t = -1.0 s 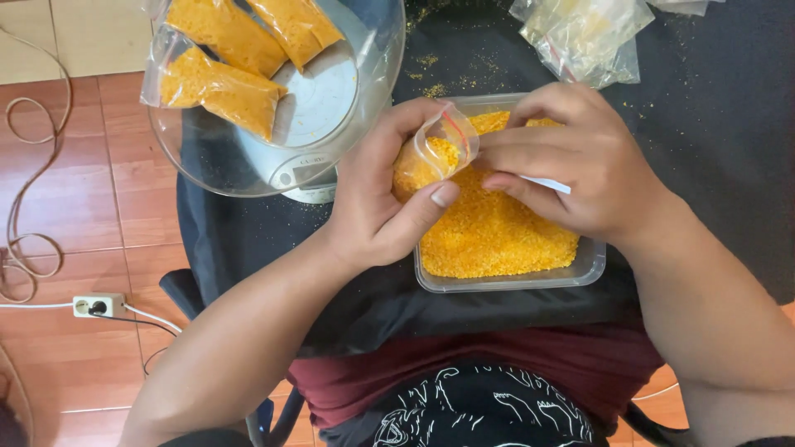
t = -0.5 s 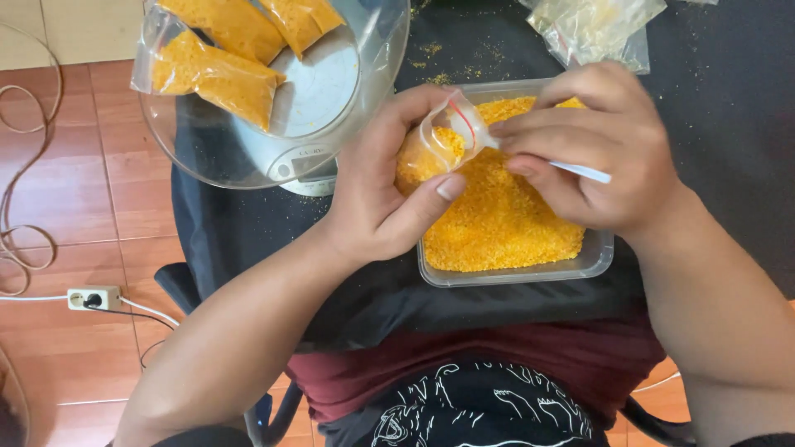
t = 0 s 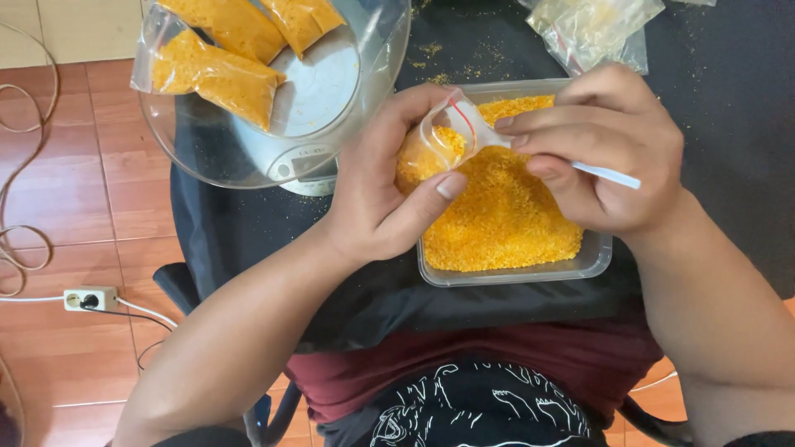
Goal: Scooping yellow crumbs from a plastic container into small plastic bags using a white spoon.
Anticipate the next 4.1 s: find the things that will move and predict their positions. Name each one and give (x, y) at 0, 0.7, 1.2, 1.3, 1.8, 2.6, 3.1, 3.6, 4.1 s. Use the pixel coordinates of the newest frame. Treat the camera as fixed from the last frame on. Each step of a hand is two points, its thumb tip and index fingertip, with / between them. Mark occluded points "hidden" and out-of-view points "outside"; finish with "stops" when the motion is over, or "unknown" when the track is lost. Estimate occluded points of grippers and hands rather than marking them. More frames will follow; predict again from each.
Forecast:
white plastic spoon: (547, 154) (534, 166) (528, 160) (548, 160) (528, 155) (537, 168) (549, 151) (525, 169) (572, 142)
right hand: (533, 166)/(516, 142) (505, 168)/(491, 151) (506, 168)/(496, 151) (530, 168)/(509, 143) (515, 164)/(505, 154) (516, 178)/(497, 154) (548, 166)/(515, 137) (508, 180)/(489, 157) (575, 158)/(546, 132)

